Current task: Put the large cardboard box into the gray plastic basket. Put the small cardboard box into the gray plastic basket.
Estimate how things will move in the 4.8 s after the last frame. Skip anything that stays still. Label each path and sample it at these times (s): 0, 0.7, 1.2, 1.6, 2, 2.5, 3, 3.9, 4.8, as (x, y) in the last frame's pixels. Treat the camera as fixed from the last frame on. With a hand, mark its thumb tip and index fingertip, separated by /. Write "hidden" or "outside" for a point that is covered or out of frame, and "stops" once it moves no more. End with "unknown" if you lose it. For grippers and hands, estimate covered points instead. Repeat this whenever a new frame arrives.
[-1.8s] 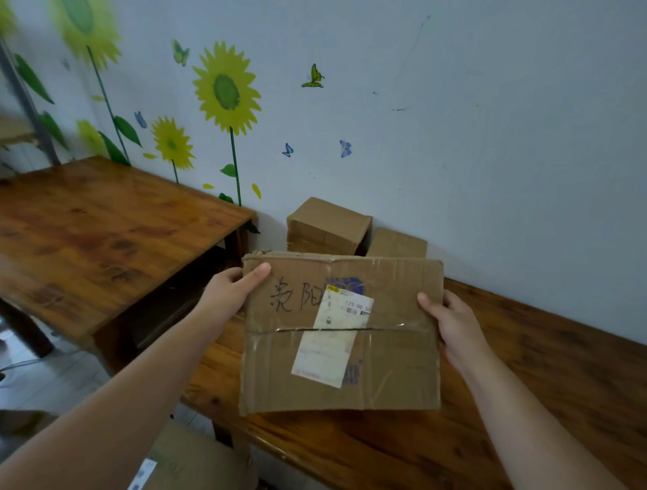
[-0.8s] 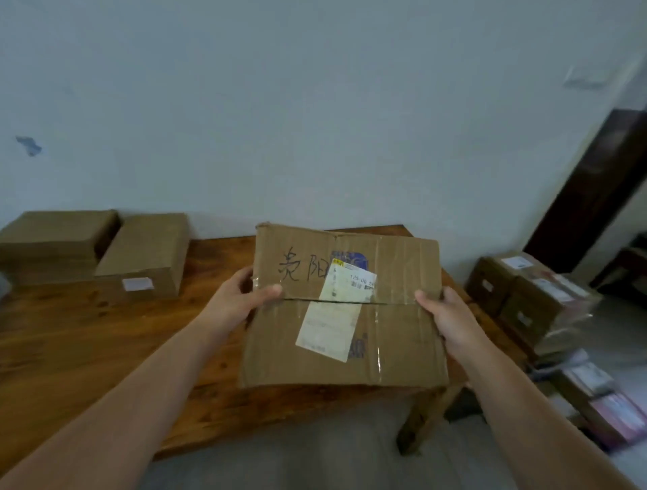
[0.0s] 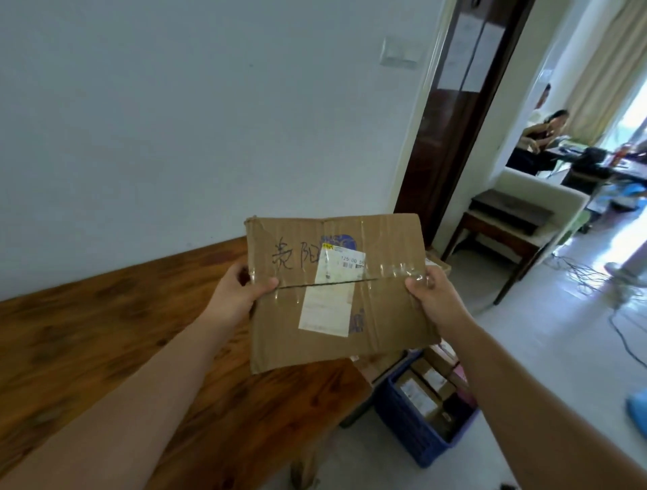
large cardboard box with pale yellow labels: (339, 289) (379, 234) (354, 257) (339, 290) (333, 309) (331, 312) (330, 315) (330, 315) hidden
left hand: (279, 276)/(262, 263) (350, 235)/(337, 230) (328, 263)/(323, 265) (317, 297)/(307, 300) (315, 314)/(306, 316) (311, 320)/(306, 321) (324, 296)/(308, 297) (342, 233)/(334, 227) outside
right hand: (405, 275)/(410, 267) (417, 230)/(417, 224) (386, 255)/(383, 246) (366, 284)/(365, 276) (358, 302)/(356, 296) (354, 305)/(353, 299) (357, 287)/(359, 279) (372, 218)/(370, 214) outside

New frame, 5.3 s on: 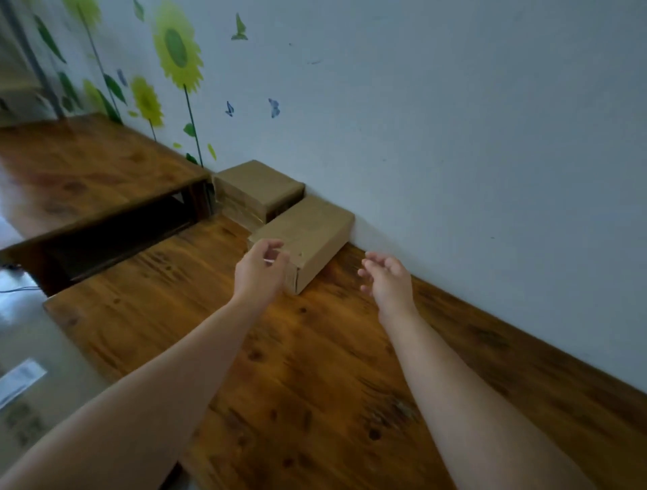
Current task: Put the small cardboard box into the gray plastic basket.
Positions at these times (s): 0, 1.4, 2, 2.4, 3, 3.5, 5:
long small cardboard box with red-marked label: (303, 240) (308, 250) (311, 265) (282, 269) (271, 286) (309, 295) outside
left hand: (284, 248)/(281, 237) (250, 223)/(248, 230) (231, 239)/(241, 219) (212, 217)/(217, 208) (199, 239)/(239, 205) (226, 261)/(264, 233) outside
right hand: (367, 259)/(364, 253) (302, 247)/(324, 262) (296, 268)/(332, 265) (249, 247)/(311, 239) (261, 257)/(301, 244) (291, 304)/(336, 289) unknown

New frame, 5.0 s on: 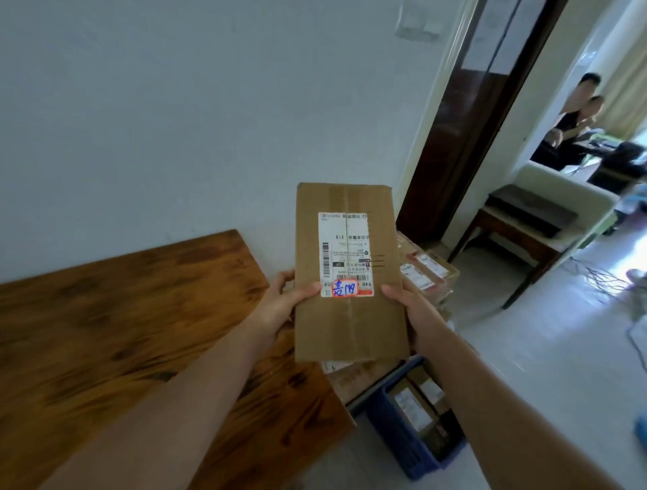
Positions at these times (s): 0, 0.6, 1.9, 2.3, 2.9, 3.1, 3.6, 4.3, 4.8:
long small cardboard box with red-marked label: (349, 273) (395, 272) (355, 341) (356, 336) (360, 339) (360, 339) (360, 339) hidden hidden
left hand: (324, 284)/(306, 273) (384, 263)/(370, 259) (329, 342)/(322, 344) (331, 337)/(323, 340) (351, 284)/(334, 286) (362, 271)/(343, 271) (336, 250)/(305, 248) outside unknown
right hand: (376, 291)/(378, 273) (414, 267)/(407, 268) (358, 354)/(358, 358) (364, 347)/(365, 352) (386, 288)/(386, 295) (401, 275)/(397, 278) (372, 231)/(363, 233) outside outside

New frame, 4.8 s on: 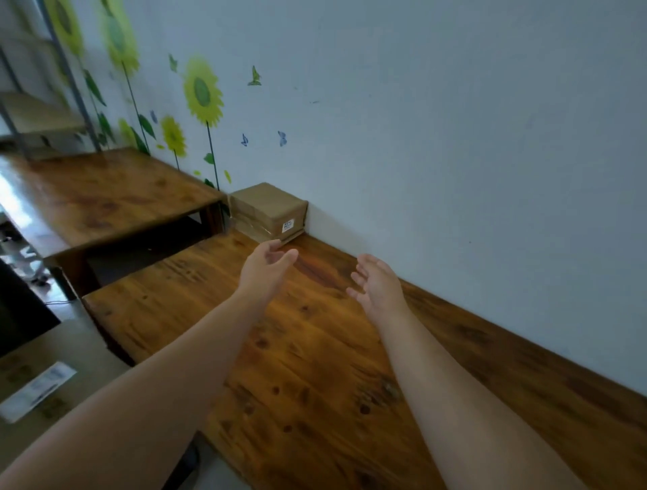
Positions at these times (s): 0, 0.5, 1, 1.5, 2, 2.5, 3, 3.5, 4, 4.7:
squarish small cardboard box with blue-striped label: (268, 212) (268, 212) (268, 212) (268, 214) (264, 206) (314, 243) (299, 270) (306, 302) (412, 399) outside
left hand: (292, 246)/(280, 237) (254, 206)/(245, 203) (231, 189)/(224, 188) (240, 196)/(236, 200) (228, 189)/(226, 184) (263, 226)/(268, 210) (254, 224)/(257, 232) (266, 249)/(251, 253) (362, 315)/(351, 322) outside
right hand: (356, 257)/(358, 257) (311, 225)/(318, 229) (276, 208)/(293, 218) (279, 214)/(295, 219) (269, 210)/(297, 204) (347, 255)/(356, 252) (334, 271)/(348, 258) (364, 298)/(364, 308) (511, 442)/(508, 424) outside

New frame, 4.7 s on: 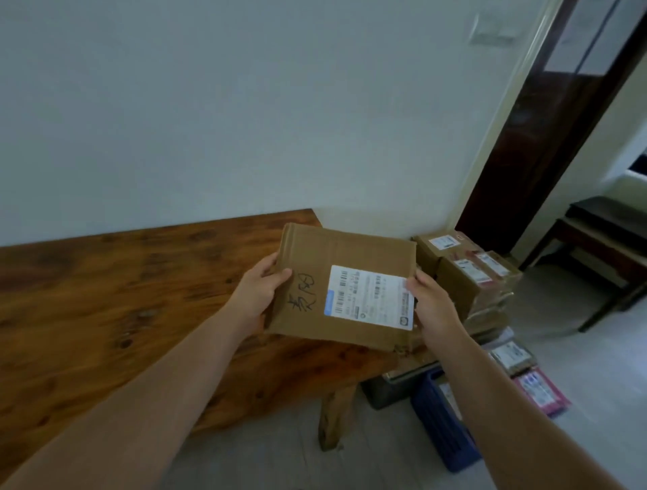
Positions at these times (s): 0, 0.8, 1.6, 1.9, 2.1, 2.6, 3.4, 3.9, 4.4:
squarish small cardboard box with blue-striped label: (344, 289) (414, 216) (388, 273) (385, 280) stops
left hand: (288, 265)/(290, 251) (385, 210)/(381, 205) (373, 276)/(358, 266) (374, 282)/(356, 275) (374, 285)/(356, 277) (383, 295)/(363, 303) (401, 312)/(384, 302) (461, 349)/(443, 333) (487, 397)/(472, 377)
right hand: (406, 277)/(394, 273) (444, 223)/(442, 210) (408, 270)/(405, 262) (404, 278)/(402, 270) (403, 281)/(402, 272) (419, 288)/(423, 288) (423, 317)/(421, 301) (484, 354)/(486, 338) (499, 382)/(504, 358)

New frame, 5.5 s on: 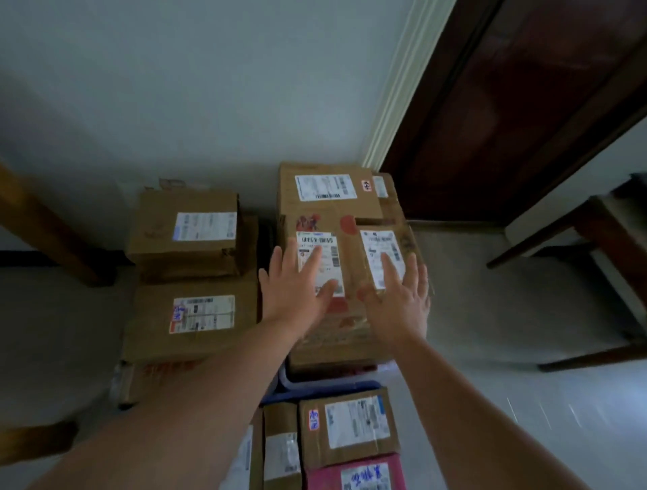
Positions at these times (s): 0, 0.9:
left hand: (335, 275)/(316, 237) (338, 240)/(323, 215)
right hand: (364, 277)/(387, 247) (342, 244)/(352, 227)

